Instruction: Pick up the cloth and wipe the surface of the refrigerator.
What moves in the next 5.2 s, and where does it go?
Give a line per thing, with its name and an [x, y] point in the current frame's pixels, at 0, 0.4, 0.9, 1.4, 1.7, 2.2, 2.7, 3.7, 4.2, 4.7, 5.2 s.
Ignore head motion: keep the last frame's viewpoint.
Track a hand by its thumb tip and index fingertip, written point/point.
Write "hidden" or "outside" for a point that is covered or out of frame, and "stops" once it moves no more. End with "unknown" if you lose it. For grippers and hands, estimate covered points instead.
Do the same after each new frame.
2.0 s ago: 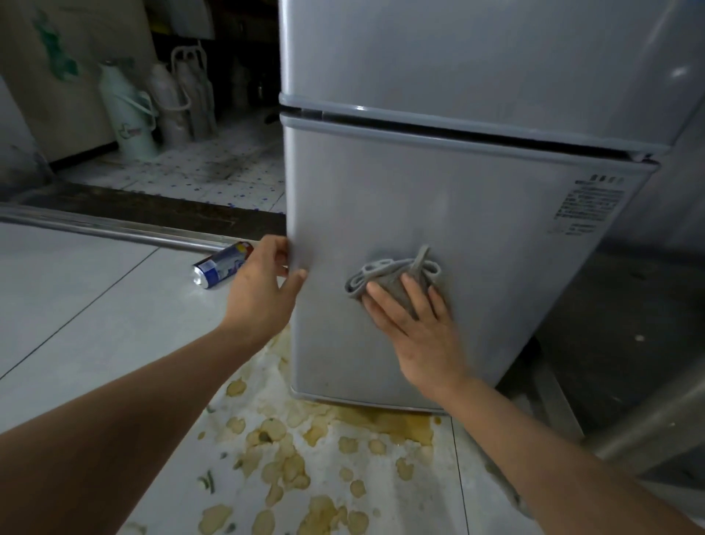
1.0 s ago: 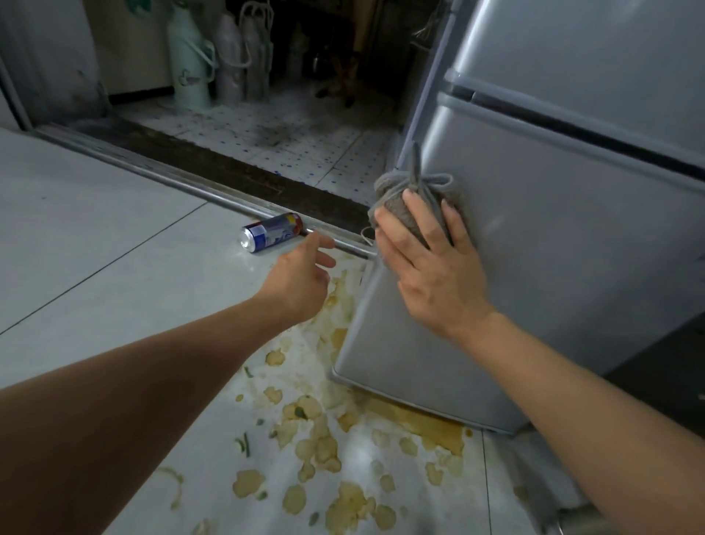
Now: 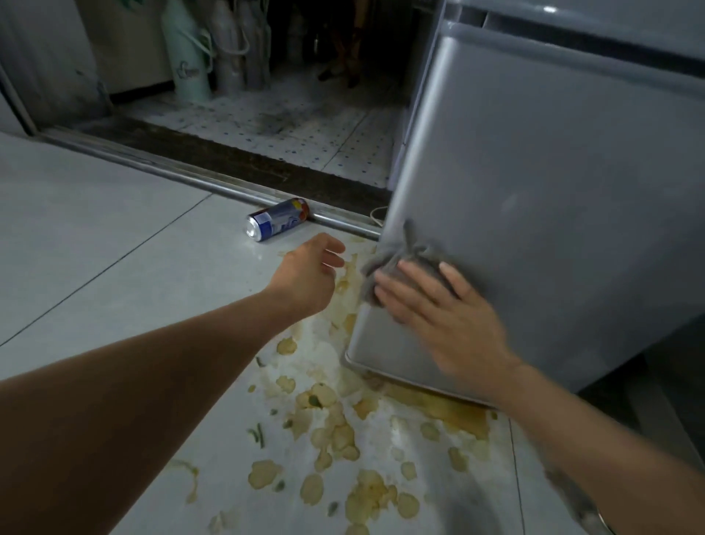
grey cleaning cloth: [410, 271] [403, 355] [448, 348] [501, 351] [550, 359] [568, 389] [570, 396] [481, 392] [430, 395] [372, 398] [574, 433]
left hand: [329, 268]/[344, 246] [384, 308]/[370, 282] [393, 298]/[369, 281] [394, 298]/[370, 275] [395, 299]/[371, 275] [396, 299]/[371, 281] [391, 313]/[368, 287] [390, 314]/[363, 291] [389, 315]/[361, 292] [379, 327]/[360, 294] [532, 383]/[566, 340]
right hand: [424, 304]/[383, 275] [434, 387]/[399, 369] [488, 387]/[440, 352] [517, 377]/[494, 353] [555, 378]/[546, 356] [563, 409]/[565, 389] [539, 413]/[573, 392] [474, 387]/[507, 398] unknown

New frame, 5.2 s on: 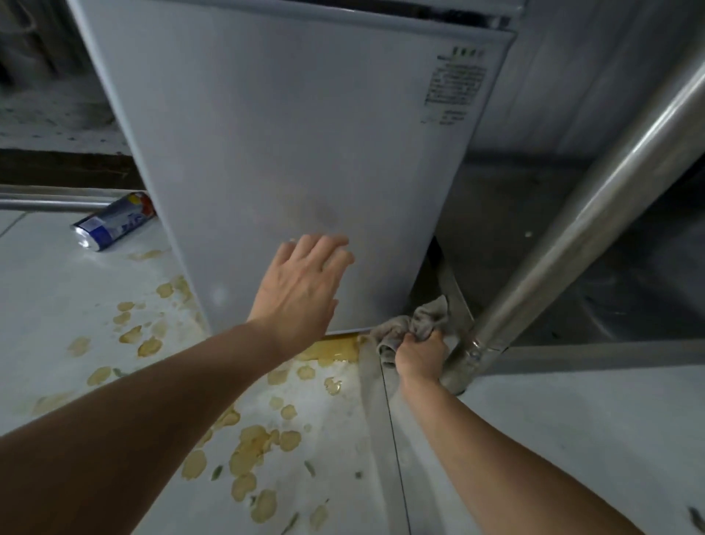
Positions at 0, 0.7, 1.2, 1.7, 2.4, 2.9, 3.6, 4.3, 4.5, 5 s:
grey cleaning cloth: [410, 329] [394, 316] [411, 262] [460, 145] [512, 4] outside outside hidden hidden hidden
left hand: [334, 301]/[349, 256] [343, 253]/[383, 229] [344, 258]/[389, 217] [370, 130]/[440, 59] outside outside outside unknown
right hand: [411, 335]/[419, 326] [407, 321]/[402, 303] [409, 257]/[417, 236] [454, 138]/[481, 111] outside outside outside unknown

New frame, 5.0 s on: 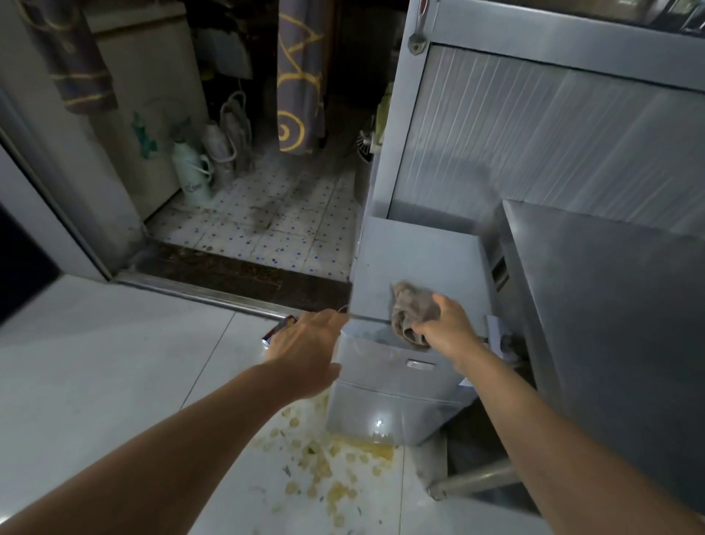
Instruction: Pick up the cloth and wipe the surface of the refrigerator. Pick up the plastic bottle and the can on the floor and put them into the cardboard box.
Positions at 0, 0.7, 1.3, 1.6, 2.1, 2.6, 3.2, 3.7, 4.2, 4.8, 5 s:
left hand: [345, 358]/[349, 308] outside/[330, 469] outside outside outside outside outside outside unknown
right hand: [410, 319]/[434, 291] outside outside outside outside outside outside outside unknown

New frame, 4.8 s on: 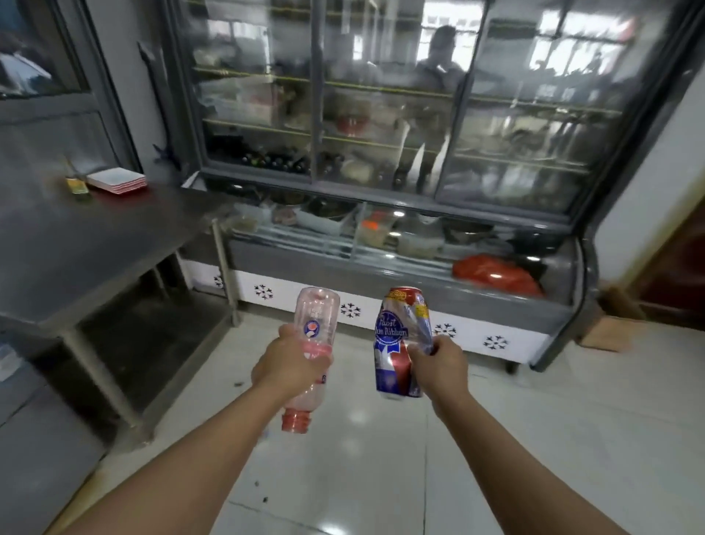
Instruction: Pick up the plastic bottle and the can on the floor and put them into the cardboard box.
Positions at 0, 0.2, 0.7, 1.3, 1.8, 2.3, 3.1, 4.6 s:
pink plastic bottle: [308, 357] [433, 382] [690, 389] outside outside outside outside outside
dented Pabst Blue Ribbon can: [402, 342] [538, 376] outside outside outside outside outside outside
left hand: [329, 352]/[298, 336] [439, 377]/[406, 354] [675, 397]/[630, 366] outside outside outside outside outside
right hand: [413, 342]/[417, 346] [538, 377]/[536, 377] outside outside outside outside outside outside

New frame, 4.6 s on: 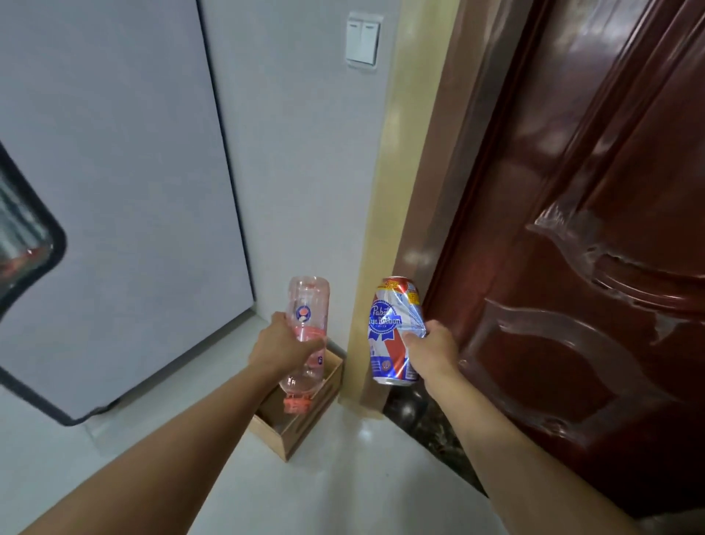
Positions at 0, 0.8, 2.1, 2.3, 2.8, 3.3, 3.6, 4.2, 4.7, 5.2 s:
pink plastic bottle: [304, 342] [295, 318] [288, 386] [290, 393] [295, 390] [295, 390] [295, 390] [295, 390] hidden hidden
dented Pabst Blue Ribbon can: [395, 331] [335, 287] [303, 371] [304, 376] [303, 378] [303, 378] [303, 378] [303, 378] [303, 378] hidden
left hand: [324, 339]/[294, 323] [300, 316]/[269, 325] [290, 378]/[280, 392] [292, 385]/[281, 399] [295, 388]/[280, 398] [290, 359]/[269, 367] [284, 336]/[265, 342] [281, 322]/[250, 335] [154, 461]/[96, 507] outside
right hand: [405, 330]/[410, 331] [340, 278]/[344, 278] [304, 366]/[307, 366] [304, 374]/[308, 371] [310, 376]/[309, 374] [309, 353]/[309, 349] [306, 332]/[308, 328] [312, 320]/[307, 300] [210, 412]/[201, 376] outside

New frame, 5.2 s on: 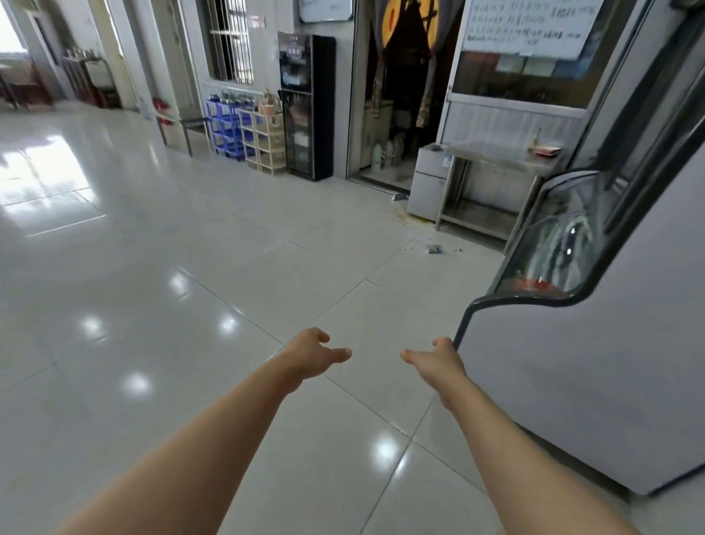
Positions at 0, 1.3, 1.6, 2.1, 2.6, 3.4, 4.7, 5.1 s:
left hand: [351, 350]/[329, 340] [351, 161]/[344, 165] [368, 151]/[362, 155] [385, 140]/[379, 144] [403, 138]/[399, 143] [432, 141]/[428, 145] [426, 227]/[423, 229] [419, 234]/[416, 236]
right hand: [402, 349]/[433, 339] [381, 171]/[400, 175] [391, 163]/[409, 168] [404, 150]/[417, 155] [418, 149]/[430, 154] [443, 150]/[453, 156] [433, 236]/[441, 242] [431, 247]/[437, 253]

